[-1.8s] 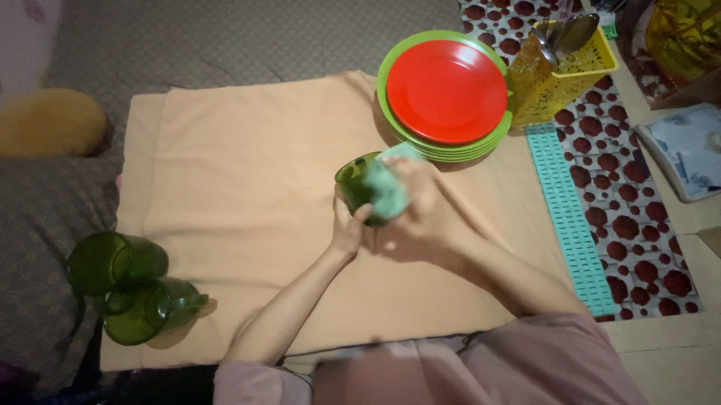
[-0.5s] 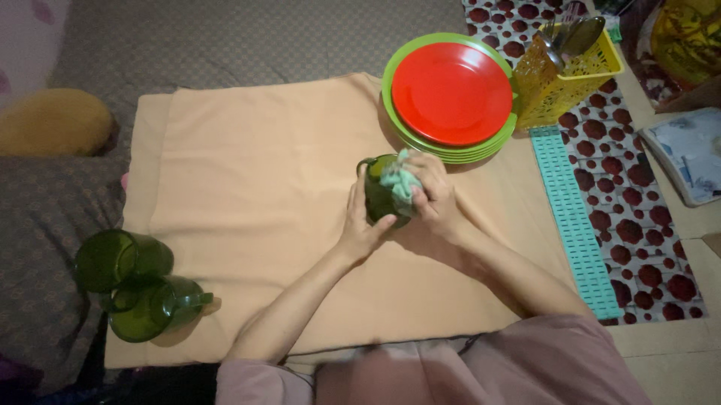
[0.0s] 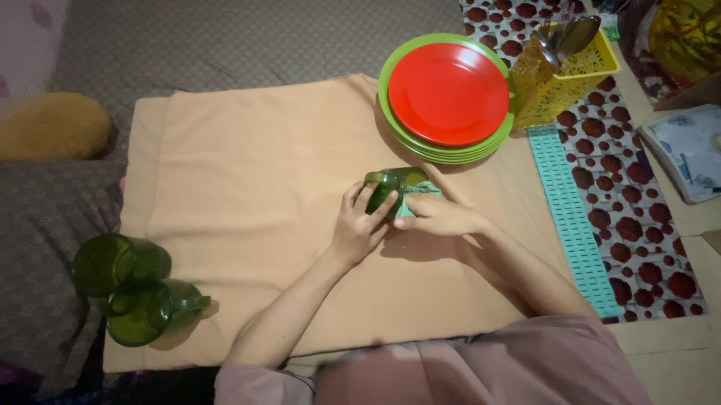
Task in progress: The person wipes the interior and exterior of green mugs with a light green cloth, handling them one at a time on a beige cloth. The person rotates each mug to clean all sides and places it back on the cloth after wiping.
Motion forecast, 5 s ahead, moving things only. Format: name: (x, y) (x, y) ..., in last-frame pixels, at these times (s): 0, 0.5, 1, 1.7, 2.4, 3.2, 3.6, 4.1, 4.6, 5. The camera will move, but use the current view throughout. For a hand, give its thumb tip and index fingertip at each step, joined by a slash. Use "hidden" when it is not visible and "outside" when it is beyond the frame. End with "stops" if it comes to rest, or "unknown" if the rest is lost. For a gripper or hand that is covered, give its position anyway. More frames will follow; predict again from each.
green glass mug: (395, 191) (383, 189) (400, 196) (394, 194) (397, 190) (382, 192) (371, 193) (366, 185) (370, 195) (364, 187)
light green cloth: (415, 199) (402, 191) (415, 216) (416, 209) (411, 198) (423, 174) (391, 172) (385, 193) (392, 175) (394, 183)
left hand: (389, 222)/(396, 192) (383, 216)/(382, 179) (389, 223)/(403, 199) (385, 222)/(399, 194) (388, 223)/(394, 186) (337, 180)/(362, 167) (346, 185)/(377, 178) (347, 185)/(382, 184) (346, 188)/(381, 184) (342, 188)/(376, 186)
right hand: (392, 226)/(386, 209) (419, 199)/(412, 192) (400, 219)/(387, 211) (394, 197)/(377, 179) (407, 217)/(393, 209) (416, 192)/(408, 174) (406, 193)/(394, 174) (376, 231)/(359, 211) (399, 209)/(386, 183) (379, 227)/(368, 210)

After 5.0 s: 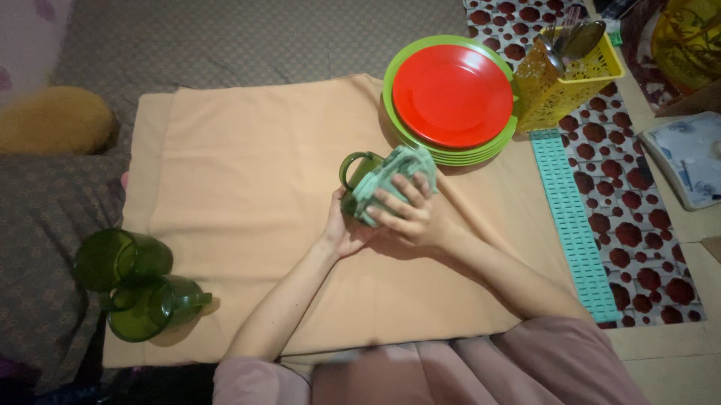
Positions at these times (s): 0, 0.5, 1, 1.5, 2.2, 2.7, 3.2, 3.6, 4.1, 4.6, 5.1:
green glass mug: (365, 187) (360, 181) (363, 184) (366, 187) (375, 189) (375, 214) (380, 194) (376, 218) (378, 220) (380, 221) (387, 214)
light green cloth: (394, 183) (395, 207) (397, 183) (383, 194) (377, 209) (389, 185) (377, 208) (390, 186) (383, 201) (390, 193) (407, 201)
left hand: (343, 188)/(377, 186) (346, 196)/(360, 166) (364, 197)/(380, 181) (346, 174)/(386, 180) (337, 176)/(386, 181) (353, 185)/(382, 182) (358, 186)/(389, 186) (353, 192)/(377, 189) (349, 183)/(390, 192) (364, 195)/(383, 193) (400, 240)/(394, 184)
right hand: (379, 226)/(369, 210) (414, 211)/(402, 194) (385, 220)/(368, 193) (369, 236)/(359, 216) (359, 250)/(352, 236) (385, 220)/(368, 200) (358, 251)/(357, 240) (382, 222)/(368, 203) (362, 243)/(359, 229) (380, 226)/(370, 211) (390, 214)/(401, 218)

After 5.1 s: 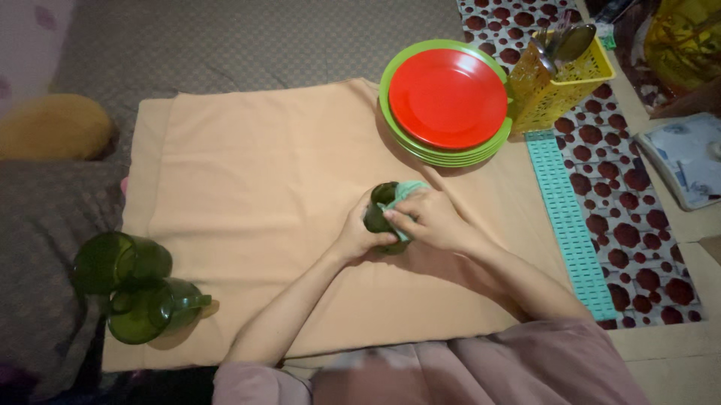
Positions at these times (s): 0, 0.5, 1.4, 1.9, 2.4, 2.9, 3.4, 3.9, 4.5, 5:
green glass mug: (385, 216) (387, 202) (393, 206) (388, 206) (389, 203) (380, 195) (358, 105) stops
light green cloth: (404, 202) (411, 200) (412, 225) (411, 209) (421, 209) (428, 217) (423, 217) (425, 217) (420, 213) (419, 217)
left hand: (398, 241)/(391, 186) (393, 226)/(379, 187) (387, 224)/(384, 186) (398, 229)/(382, 188) (400, 237)/(375, 176) (392, 225)/(364, 168) (369, 138)/(336, 77) (363, 126)/(344, 66) (370, 243)/(368, 199) (241, 233)/(203, 198)
right hand: (388, 215)/(399, 220) (376, 238)/(384, 228) (398, 207)/(391, 223) (384, 252)/(391, 228) (438, 190)/(422, 197) (416, 248)/(414, 220) (409, 240)/(407, 215) (412, 242)/(408, 215) (407, 234)/(404, 209) (408, 236)/(407, 212)

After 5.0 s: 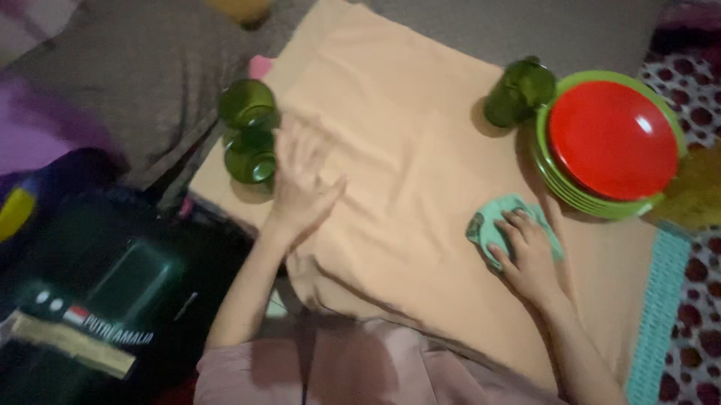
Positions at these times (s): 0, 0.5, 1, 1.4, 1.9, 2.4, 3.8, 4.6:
green glass mug: (250, 156) (255, 166) (303, 187) (471, 189) (496, 216) (481, 217) (495, 233) (496, 231)
light green cloth: (510, 231) (506, 232) (489, 227) (512, 227) (564, 211) (491, 221) (515, 253) (513, 259)
left hand: (347, 180)/(332, 136) (276, 192)/(223, 139) (323, 221)/(267, 157) (464, 225)/(460, 144) (481, 249)/(476, 168) (476, 253)/(488, 187) (473, 259)/(497, 202) (466, 256)/(495, 200)
right hand: (492, 245)/(500, 222) (489, 244)/(495, 221) (467, 270)/(475, 219) (504, 253)/(504, 230) (601, 218)/(565, 202) (468, 260)/(482, 226) (473, 296)/(478, 256) (486, 281)/(474, 255)

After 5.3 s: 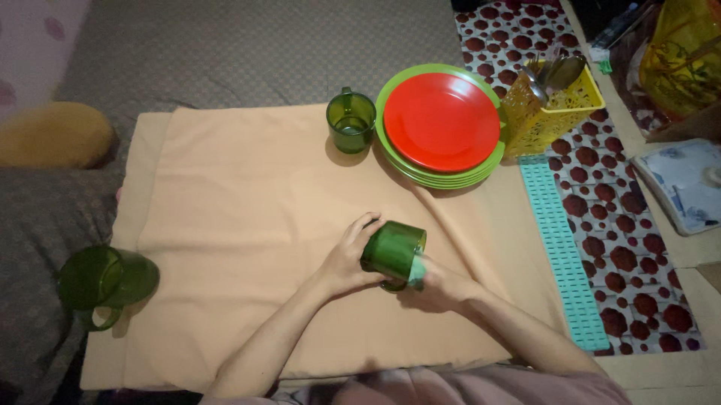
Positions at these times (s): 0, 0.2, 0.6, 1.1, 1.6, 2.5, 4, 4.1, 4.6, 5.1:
green glass mug: (393, 252) (396, 253) (393, 253) (394, 253) (394, 252) (387, 259) (393, 256) (392, 253) (369, 229) (375, 245)
light green cloth: (416, 270) (423, 264) (417, 262) (423, 261) (419, 265) (400, 237) (411, 230) (416, 226) (390, 229) (402, 244)
left hand: (388, 281)/(384, 220) (388, 280)/(385, 221) (386, 281)/(383, 221) (386, 282)/(386, 222) (387, 280)/(385, 222) (390, 284)/(386, 227) (387, 285)/(381, 221) (383, 281)/(374, 215) (374, 265)/(363, 202) (376, 279)/(380, 218)
right hand: (417, 272)/(386, 262) (451, 247)/(392, 256) (392, 316)/(393, 282) (452, 231)/(391, 242) (392, 297)/(387, 273) (400, 272)/(387, 242) (440, 217)/(413, 192) (442, 218)/(415, 195) (404, 270)/(393, 233) (387, 284)/(379, 258)

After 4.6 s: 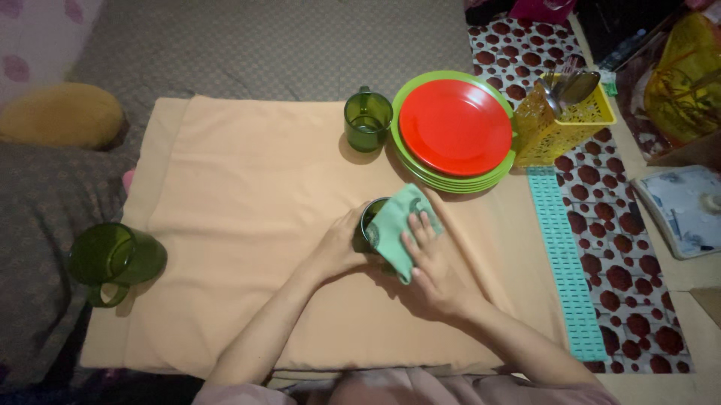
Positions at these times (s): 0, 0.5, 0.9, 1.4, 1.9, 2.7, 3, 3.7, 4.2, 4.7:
green glass mug: (381, 228) (385, 245) (388, 242) (386, 243) (386, 241) (392, 238) (388, 241) (390, 242) (391, 243) (386, 249)
light green cloth: (402, 230) (413, 244) (414, 241) (415, 241) (418, 243) (418, 241) (416, 242) (417, 244) (416, 246) (414, 251)
left hand: (384, 264)/(376, 201) (384, 278)/(392, 219) (375, 273)/(386, 204) (381, 273)/(390, 209) (386, 273)/(378, 212) (400, 273)/(378, 215) (387, 273)/(381, 217) (402, 271)/(377, 216) (400, 277)/(376, 212) (388, 286)/(384, 222)
right hand: (413, 271)/(405, 233) (396, 283)/(390, 257) (389, 288)/(397, 260) (404, 277)/(397, 257) (392, 280)/(395, 259) (389, 291)/(395, 261) (404, 277)/(396, 258) (389, 284)/(392, 262) (399, 285)/(396, 264) (398, 285)/(393, 268)

